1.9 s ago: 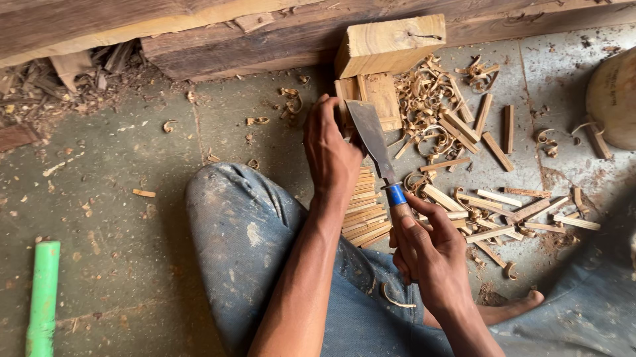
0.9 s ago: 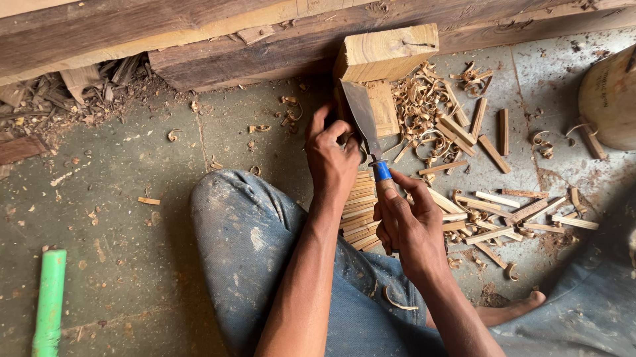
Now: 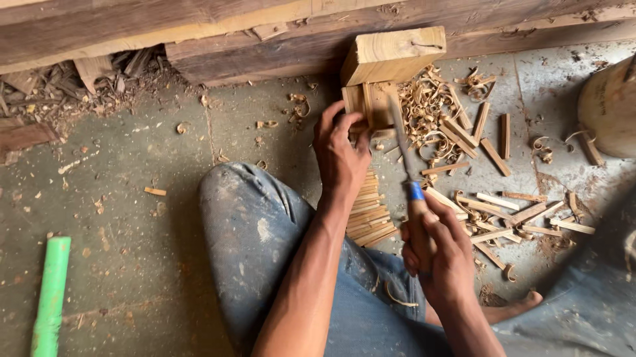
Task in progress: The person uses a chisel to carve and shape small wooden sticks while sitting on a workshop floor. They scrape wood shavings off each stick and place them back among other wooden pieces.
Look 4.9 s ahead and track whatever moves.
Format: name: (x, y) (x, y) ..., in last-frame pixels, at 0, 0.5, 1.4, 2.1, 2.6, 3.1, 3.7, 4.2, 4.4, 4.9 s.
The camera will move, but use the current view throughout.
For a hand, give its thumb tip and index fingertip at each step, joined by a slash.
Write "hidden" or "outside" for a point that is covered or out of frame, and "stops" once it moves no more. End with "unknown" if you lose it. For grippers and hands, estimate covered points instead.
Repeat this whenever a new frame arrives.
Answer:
wide chisel with wooden handle and blue collar: (410, 179) (400, 225) (438, 240) (439, 233) (438, 231) (418, 230) (391, 219) stops
left hand: (362, 136)/(359, 119) (329, 131)/(329, 125) (363, 153)/(365, 141) (358, 142)/(352, 126) (355, 141)/(349, 123) (364, 145)/(342, 112) (324, 147)/(331, 112) (325, 151)/(328, 111) (327, 150)/(329, 112) (331, 150)/(331, 112)
right hand: (429, 222)/(420, 197) outside (540, 267)/(532, 245) (450, 274)/(448, 249) (450, 271)/(447, 246) (431, 271)/(430, 244) (404, 262)/(407, 232) (402, 256)/(410, 231) stops

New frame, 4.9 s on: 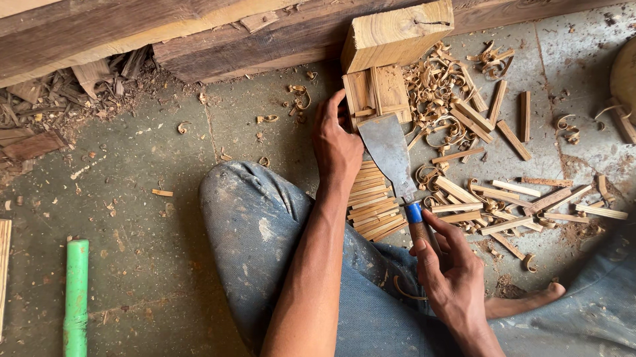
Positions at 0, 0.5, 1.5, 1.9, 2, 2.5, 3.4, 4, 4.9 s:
wide chisel with wooden handle and blue collar: (409, 200) (405, 158) (408, 195) (402, 180) (403, 174) (407, 158) (401, 155) (414, 198) (401, 172)
left hand: (345, 132)/(342, 91) (363, 121)/(339, 88) (345, 126)/(339, 90) (342, 131)/(338, 89) (343, 131)/(338, 93) (364, 124)/(341, 94) (352, 128)/(339, 93) (335, 127)/(344, 95) (339, 133)/(345, 98)
right hand: (420, 242)/(428, 213) (415, 196)/(424, 174) (417, 232)/(428, 209) (414, 219)/(423, 191) (416, 218)/(425, 190) (417, 194)/(422, 170) (417, 196)/(422, 172) (425, 236)/(431, 209) (415, 211)/(421, 186)

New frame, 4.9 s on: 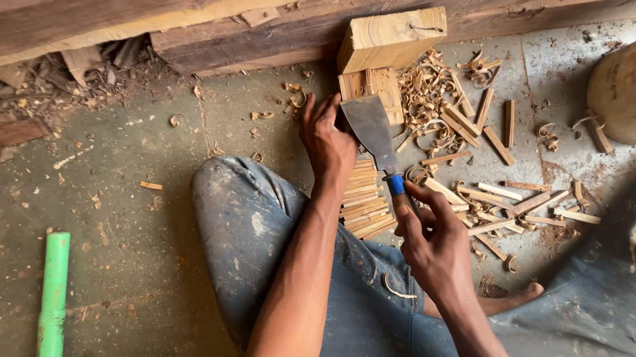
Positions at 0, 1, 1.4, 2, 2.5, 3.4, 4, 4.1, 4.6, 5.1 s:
wide chisel with wooden handle and blue collar: (392, 174) (386, 159) (387, 150) (414, 155) (419, 177) (406, 184) (390, 188) (389, 188) (390, 185) (391, 173)
left hand: (329, 134)/(336, 99) (339, 129)/(330, 95) (358, 124)/(331, 97) (372, 125)/(337, 99) (367, 119)/(362, 113) (344, 126)/(354, 111) (326, 110)/(327, 89) (324, 110)/(327, 89) (327, 122)/(331, 92) (338, 133)/(331, 97)
right hand: (404, 211)/(410, 187) (395, 193)/(400, 176) (396, 177)/(402, 160) (444, 191)/(422, 170) (444, 215)/(429, 187) (417, 218)/(420, 198) (397, 225)/(406, 197) (394, 224)/(408, 196) (395, 215)/(404, 192) (395, 197)/(406, 180)

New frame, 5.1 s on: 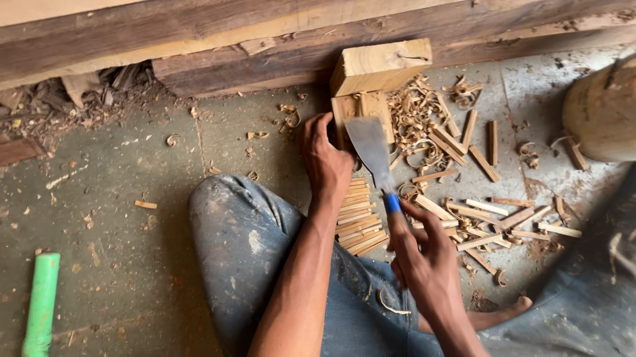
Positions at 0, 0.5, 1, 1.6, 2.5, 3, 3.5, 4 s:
wide chisel with wooden handle and blue collar: (389, 192) (412, 176) (424, 199) (413, 206) (403, 208) (403, 200) (406, 205) (392, 165)
left hand: (335, 153)/(328, 118) (367, 142)/(340, 114) (368, 141)/(360, 138) (355, 143)/(337, 113) (347, 147)/(339, 114) (356, 147)/(333, 113) (357, 145)/(331, 109) (362, 141)/(335, 112)
right hand: (394, 216)/(403, 199) (431, 213)/(420, 187) (446, 237)/(432, 210) (426, 243)/(425, 220) (416, 247)/(421, 222) (409, 237)/(414, 211) (415, 245)/(422, 218) (398, 197)/(404, 179)

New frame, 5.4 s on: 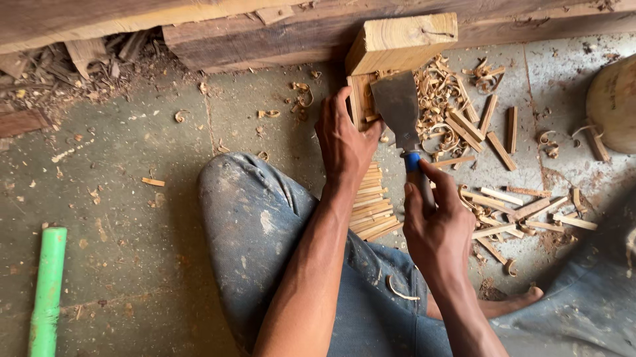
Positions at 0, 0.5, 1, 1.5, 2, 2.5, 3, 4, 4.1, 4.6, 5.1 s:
wide chisel with wooden handle and blue collar: (410, 152) (412, 163) (408, 154) (396, 143) (453, 162) (458, 181) (448, 185) (442, 187) (442, 187) (407, 199) (405, 204)
small wooden stick: (372, 117) (372, 117) (379, 116) (387, 115) (395, 114) (392, 117) (393, 117) (390, 117) (390, 116) (401, 116) (400, 113)
left hand: (380, 121)/(347, 88) (380, 122)/(349, 88) (380, 121)/(347, 86) (379, 123)/(346, 88) (385, 121)/(377, 104) (384, 125)/(374, 122) (379, 126)/(371, 125) (380, 126)/(370, 122) (379, 126)/(369, 122) (343, 118)/(350, 96) (340, 118)/(349, 97)
right hand: (415, 192)/(426, 170) (413, 202)/(424, 180) (405, 187)/(416, 167) (391, 179)/(404, 162) (469, 203)/(459, 178) (471, 219)/(463, 193) (456, 223)/(453, 198) (449, 222)/(448, 200) (449, 224)/(448, 199) (418, 239)/(423, 210) (413, 243)/(419, 215)

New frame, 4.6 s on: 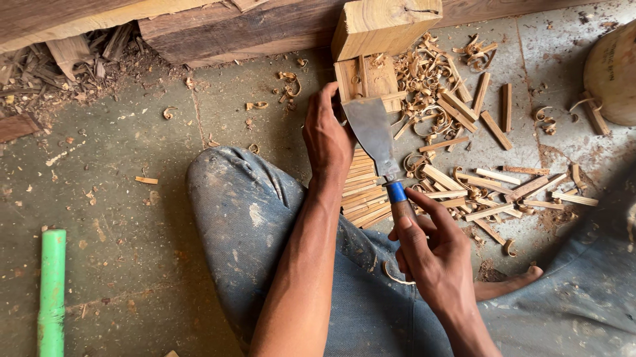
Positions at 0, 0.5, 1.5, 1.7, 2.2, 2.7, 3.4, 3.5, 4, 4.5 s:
left hand: (327, 104)/(332, 81) (324, 104)/(332, 82) (324, 106)/(333, 82) (325, 104)/(333, 81) (324, 107)/(333, 82) (327, 107)/(332, 83) (324, 107)/(332, 81) (326, 110)/(332, 82) (328, 117)/(332, 84) (334, 111)/(331, 79)
right hand: (403, 221)/(409, 192) (399, 225)/(406, 197) (401, 223)/(407, 196) (399, 220)/(405, 195) (402, 225)/(406, 198) (399, 219)/(402, 193) (401, 218)/(406, 193) (401, 210)/(405, 187) (407, 215)/(408, 195) (398, 197)/(404, 179)

